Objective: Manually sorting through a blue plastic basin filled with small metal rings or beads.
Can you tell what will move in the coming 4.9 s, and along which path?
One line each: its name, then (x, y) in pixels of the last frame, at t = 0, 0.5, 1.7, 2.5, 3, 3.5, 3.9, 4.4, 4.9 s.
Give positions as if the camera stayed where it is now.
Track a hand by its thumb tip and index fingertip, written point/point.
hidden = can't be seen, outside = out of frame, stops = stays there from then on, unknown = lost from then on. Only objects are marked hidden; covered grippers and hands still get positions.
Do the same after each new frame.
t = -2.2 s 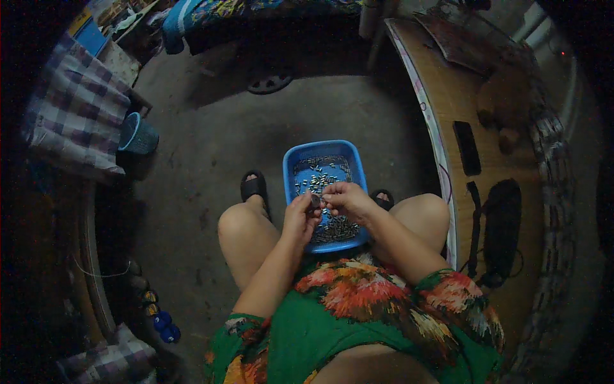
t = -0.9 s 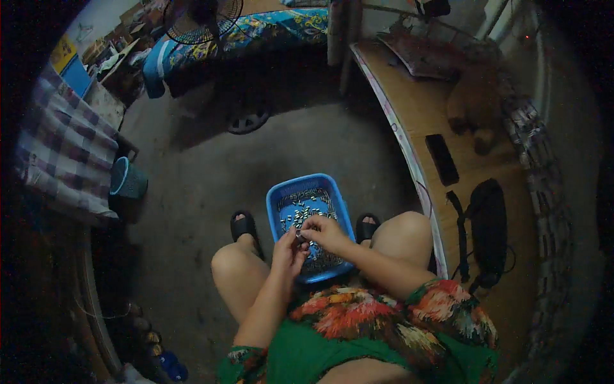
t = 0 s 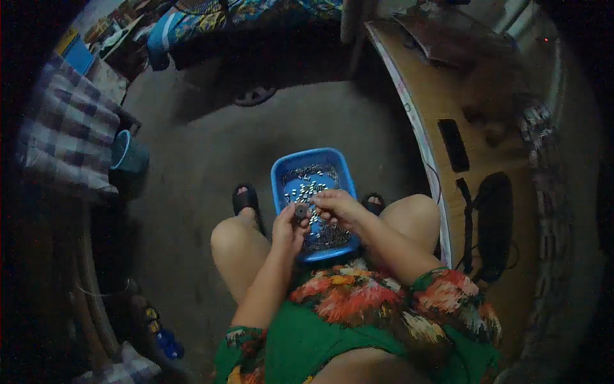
right hand: (316, 201)/(313, 202) (316, 204)/(312, 204) (310, 211)/(309, 209) (317, 201)/(312, 201) (313, 206)/(313, 208) (311, 208)/(311, 208) (314, 205)/(315, 206) stops

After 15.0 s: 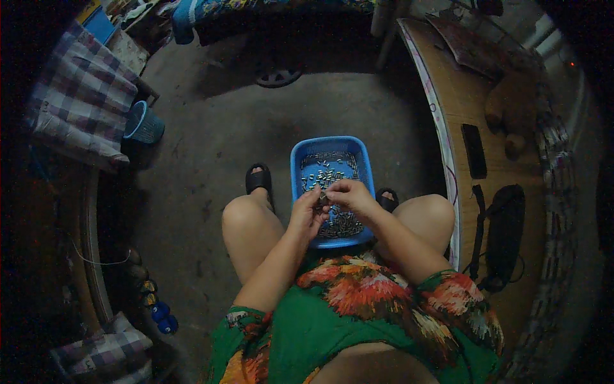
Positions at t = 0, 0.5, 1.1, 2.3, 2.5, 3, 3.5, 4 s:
right hand: (330, 194)/(328, 193) (326, 195)/(324, 193) (325, 193)/(326, 189) (344, 189)/(339, 186) (343, 188)/(340, 187) (338, 190)/(337, 189) (336, 196)/(339, 191) (343, 183)/(338, 182)

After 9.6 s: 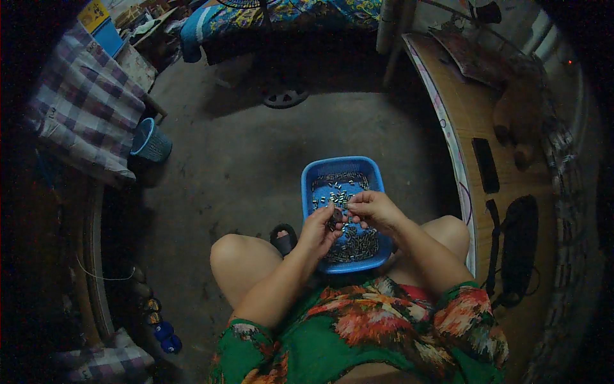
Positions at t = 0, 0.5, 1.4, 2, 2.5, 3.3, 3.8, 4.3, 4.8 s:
right hand: (351, 207)/(348, 205) (347, 210)/(345, 210) (342, 215)/(342, 211) (352, 208)/(350, 202) (352, 207)/(348, 202) (351, 207)/(345, 204) (343, 216)/(344, 213) stops

